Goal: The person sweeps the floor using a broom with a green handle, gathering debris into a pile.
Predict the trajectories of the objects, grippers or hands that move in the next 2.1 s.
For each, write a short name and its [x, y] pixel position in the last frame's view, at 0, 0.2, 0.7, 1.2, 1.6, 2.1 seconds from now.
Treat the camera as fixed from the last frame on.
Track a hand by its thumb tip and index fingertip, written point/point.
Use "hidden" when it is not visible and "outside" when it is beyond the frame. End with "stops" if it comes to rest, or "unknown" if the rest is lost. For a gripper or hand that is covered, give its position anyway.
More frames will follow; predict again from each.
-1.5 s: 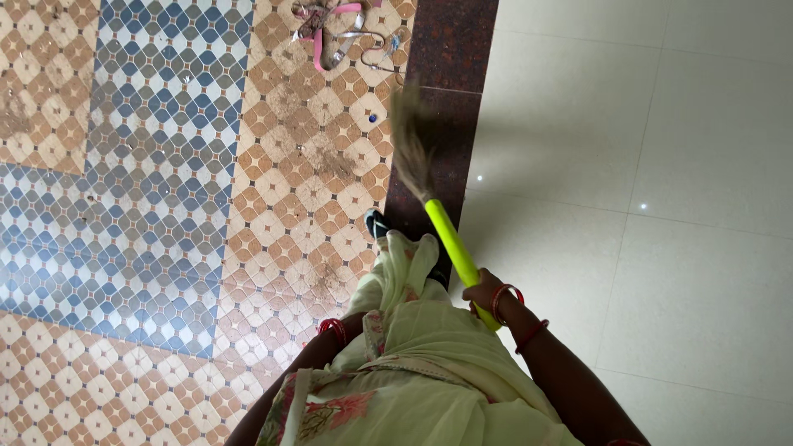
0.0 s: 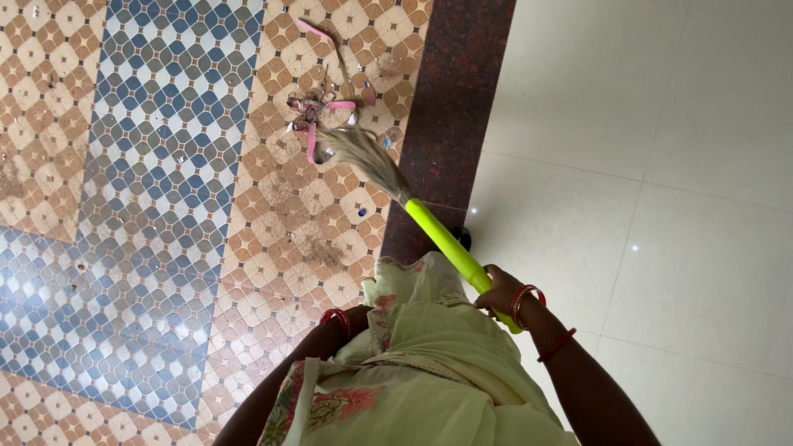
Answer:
broom with green handle: [414, 208] [437, 179] [631, 199] [502, 139] [454, 15] [601, 0]
left hand: [367, 324]/[371, 323] [387, 300]/[389, 301] [412, 270]/[422, 259] [436, 201]/[440, 200] [431, 131]/[434, 133] [426, 105]/[419, 117]
right hand: [476, 305]/[483, 275] [500, 294]/[508, 257] [583, 285]/[596, 284] [535, 216]/[544, 210] [533, 119]/[536, 92] [580, 84]/[591, 92]

